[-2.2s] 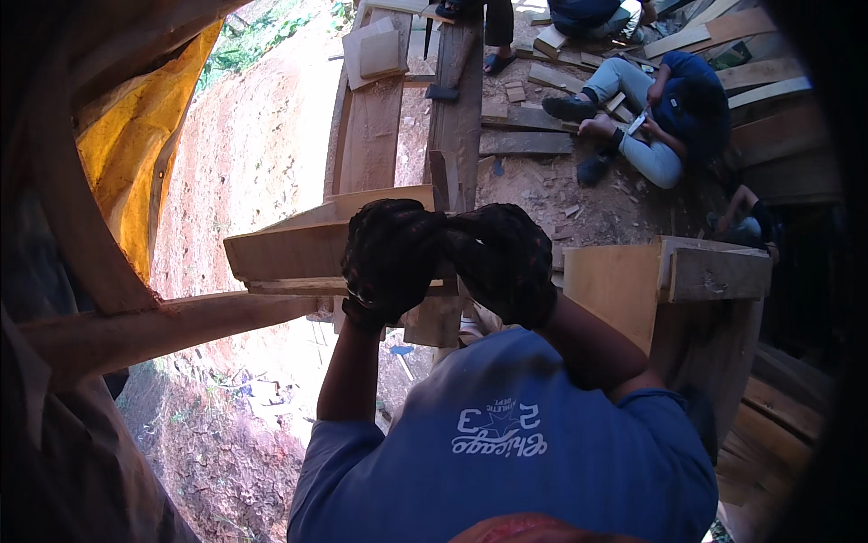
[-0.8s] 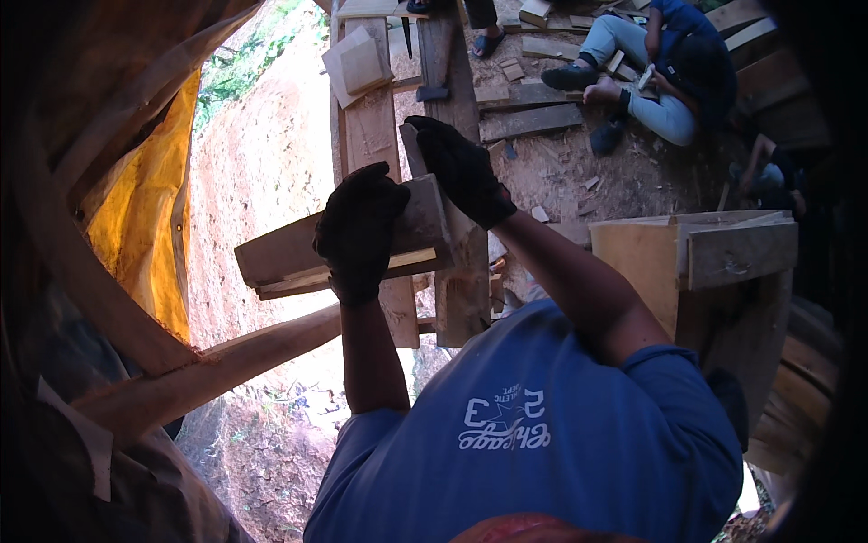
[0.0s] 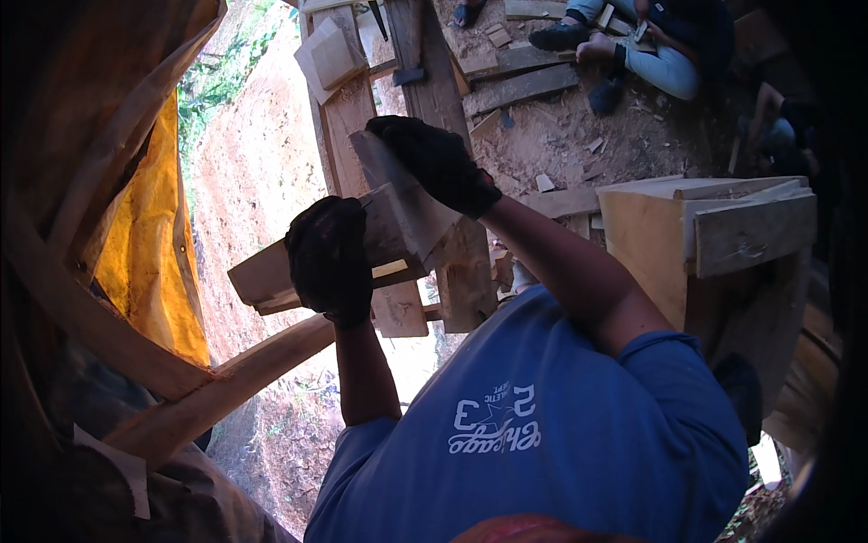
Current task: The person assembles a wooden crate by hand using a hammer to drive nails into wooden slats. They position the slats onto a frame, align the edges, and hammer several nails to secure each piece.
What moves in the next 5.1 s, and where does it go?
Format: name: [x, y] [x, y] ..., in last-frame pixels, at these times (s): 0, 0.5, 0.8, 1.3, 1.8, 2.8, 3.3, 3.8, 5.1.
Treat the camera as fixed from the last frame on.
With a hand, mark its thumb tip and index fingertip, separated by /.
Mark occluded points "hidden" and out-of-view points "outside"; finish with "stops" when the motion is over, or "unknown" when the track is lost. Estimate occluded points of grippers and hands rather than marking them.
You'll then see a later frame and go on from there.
wooden slat crate: [355, 247] [361, 243] [365, 245] [344, 264] [326, 279] stops
left hand: [354, 214]/[349, 208] [352, 218]/[349, 215] [348, 227]/[347, 226] [364, 246]/[363, 243] [382, 256]/[377, 249] [403, 270]/[406, 266] [408, 263]/[409, 260] [408, 280]/[409, 272] [421, 283]/[408, 266]
right hand: [395, 146]/[378, 128] [390, 152]/[375, 134] [395, 157]/[379, 139] [398, 162]/[381, 146] [407, 161]/[391, 143] [406, 160]/[390, 149] [434, 217]/[429, 189] [419, 262]/[406, 243] [422, 261]/[418, 233]

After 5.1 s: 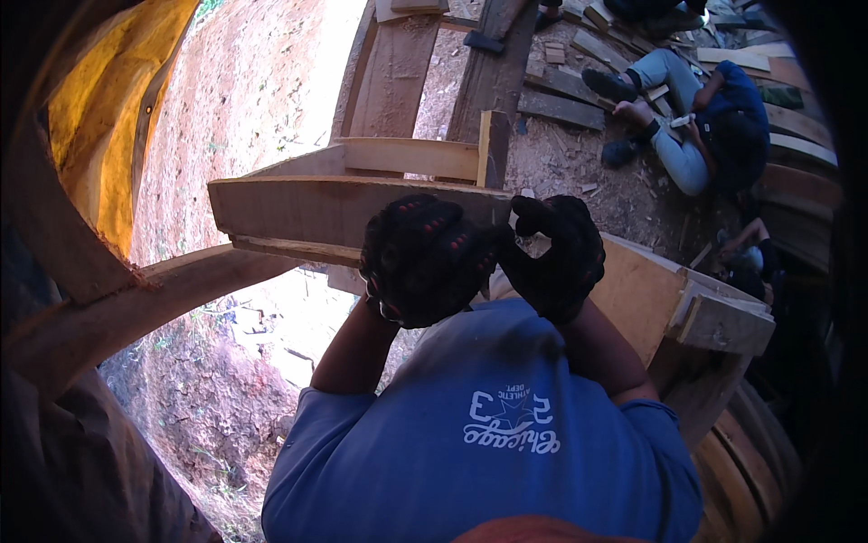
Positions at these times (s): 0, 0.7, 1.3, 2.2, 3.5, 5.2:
wooden slat crate: [364, 206] [397, 201] [458, 169] [480, 180] [475, 147] [508, 167]
small metal nail: [509, 228] hidden hidden [373, 222] [462, 137] hidden
left hand: [484, 255]/[488, 232] [465, 182]/[473, 162] [434, 141]/[438, 129] [383, 206]/[343, 196] [481, 145]/[438, 123] [482, 129]/[466, 116]
right hand: [491, 232]/[517, 203] [534, 199]/[557, 176] [517, 156]/[520, 142] [544, 170]/[532, 152] [640, 204]/[619, 172] [728, 296]/[717, 227]

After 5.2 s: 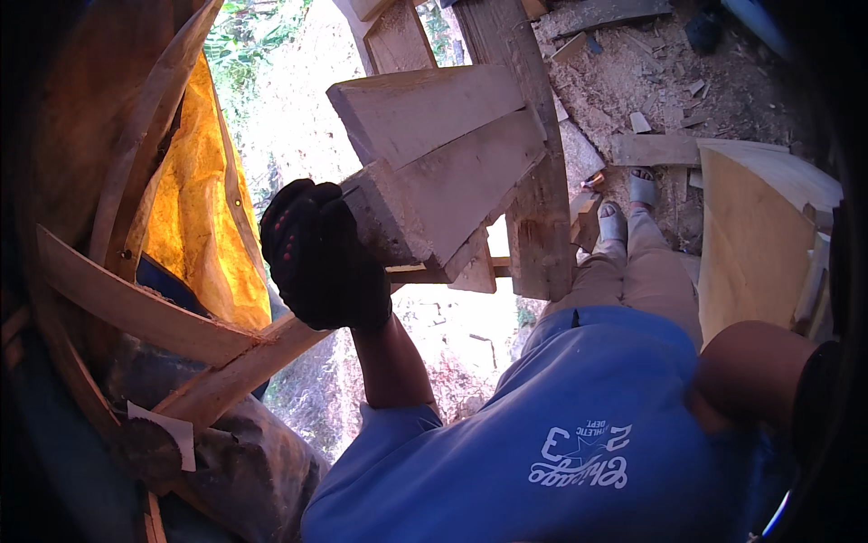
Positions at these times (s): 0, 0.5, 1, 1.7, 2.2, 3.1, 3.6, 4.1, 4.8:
wooden slat crate: [420, 183] [335, 251] [359, 213] [361, 205] [344, 214] [343, 198] [349, 188] [356, 182] [348, 191]
hammer with wooden handle: hidden hidden hidden hidden [817, 356] [351, 153] [353, 134] [382, 139] [369, 137]
left hand: [328, 189]/[330, 171] [340, 155]/[321, 146] [347, 114]/[343, 85] [351, 94]/[348, 68] [359, 109]/[362, 91] [365, 80]/[364, 64] [390, 63]/[373, 51] [397, 58]/[384, 48] [380, 73]/[378, 56]

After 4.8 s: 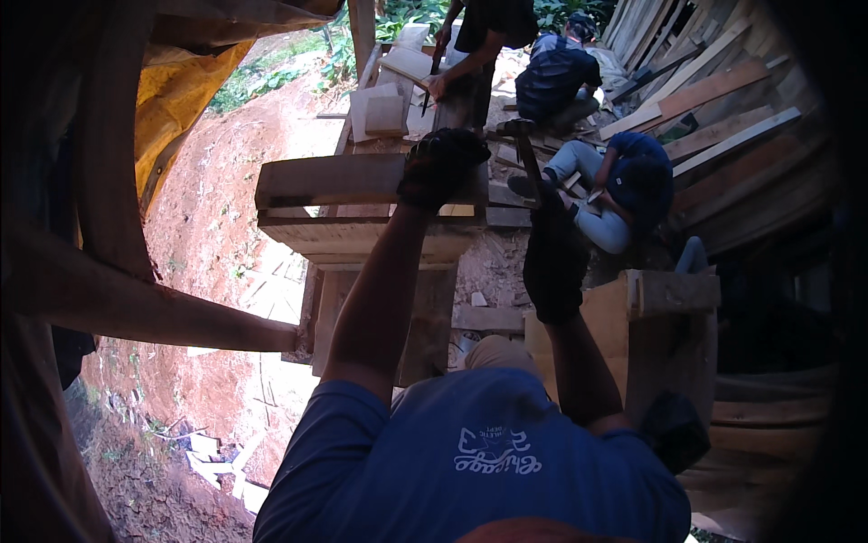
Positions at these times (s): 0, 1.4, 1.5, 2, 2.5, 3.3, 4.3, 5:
wooden slat crate: [369, 206] [376, 204] [380, 204] [396, 198] [383, 201] [380, 201] [375, 215] [381, 220]
hammer with wooden handle: [529, 163] [541, 210] [515, 223] [529, 161] [515, 159] [525, 153] [504, 186] [551, 209]
left hand: [480, 157]/[478, 151] [439, 145]/[448, 128] [443, 147]/[453, 130] [473, 177]/[480, 161] [474, 175]/[483, 170] [475, 178]/[487, 171] [448, 132]/[462, 120] [461, 198]/[484, 146]
right hand: [539, 218]/[544, 192] [547, 261]/[554, 235] [531, 267]/[538, 240] [548, 218]/[546, 200] [552, 209]/[548, 187] [567, 205]/[561, 182] [475, 223]/[486, 214] [550, 256]/[553, 228]

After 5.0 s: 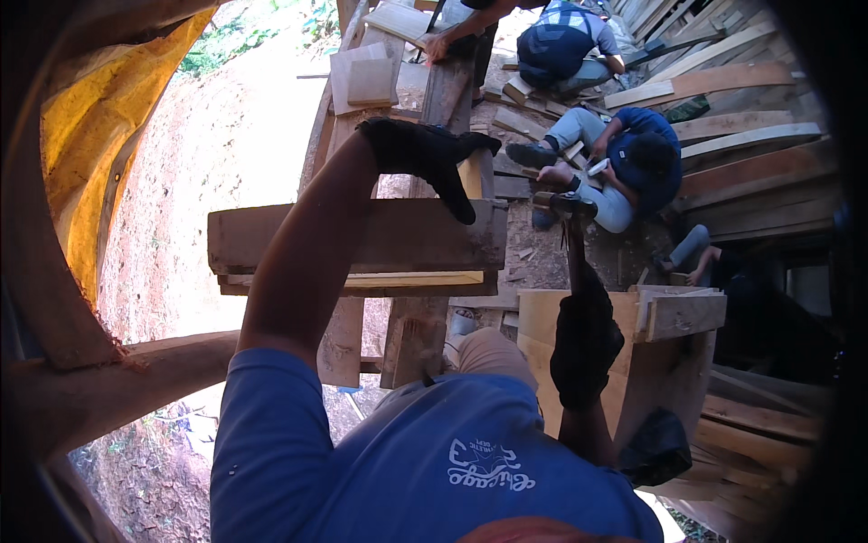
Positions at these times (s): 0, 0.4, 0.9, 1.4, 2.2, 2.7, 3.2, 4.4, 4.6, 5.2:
hammer with wooden handle: [574, 244] [565, 262] [590, 264] [629, 259] [558, 250] [609, 251] [581, 258] [541, 266] [625, 322] [621, 316]
left hand: [464, 218]/[492, 143] [457, 228]/[488, 145] [462, 235]/[493, 152] [465, 236]/[496, 150] [469, 243]/[499, 155] [468, 242]/[499, 155] [467, 238]/[496, 152] [467, 244]/[497, 154] [470, 242]/[502, 154] [465, 237]/[498, 149]
right hand: [566, 301]/[575, 270] [554, 315]/[567, 282] [566, 326]/[575, 291] [584, 327]/[602, 299] [576, 329]/[586, 293] [576, 327]/[591, 293] [574, 335]/[588, 301] [552, 329]/[566, 298] [567, 346]/[584, 318] [568, 344]/[585, 316]

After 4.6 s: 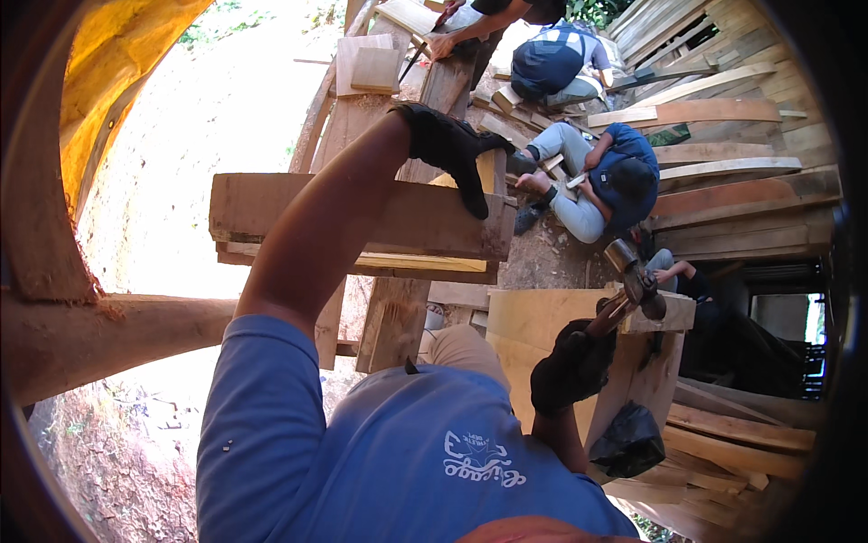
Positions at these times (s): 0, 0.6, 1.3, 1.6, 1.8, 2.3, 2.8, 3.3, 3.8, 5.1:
wooden slat crate: [369, 225] [371, 223] [371, 222] [371, 222] [367, 223] [371, 224] [390, 237] [438, 245] [386, 247] [371, 210]
hammer with wooden handle: [617, 304] [613, 299] [585, 300] [583, 297] [582, 276] [534, 253] [556, 290] [524, 284] [544, 308] [580, 248]
left hand: [480, 218]/[512, 146] [475, 214]/[510, 141] [475, 214]/[505, 143] [476, 214]/[510, 142] [477, 217]/[505, 145] [476, 217]/[508, 143] [461, 224]/[478, 153] [433, 208]/[473, 162] [440, 179]/[479, 176] [466, 153]/[471, 143]
right hand: [563, 325]/[579, 298] [563, 323]/[580, 297] [543, 311]/[548, 296] [539, 309]/[543, 300] [547, 313]/[550, 307] [539, 307]/[539, 300] [540, 326]/[533, 323] [519, 319]/[517, 317] [531, 333]/[540, 315] [547, 300]/[551, 292]

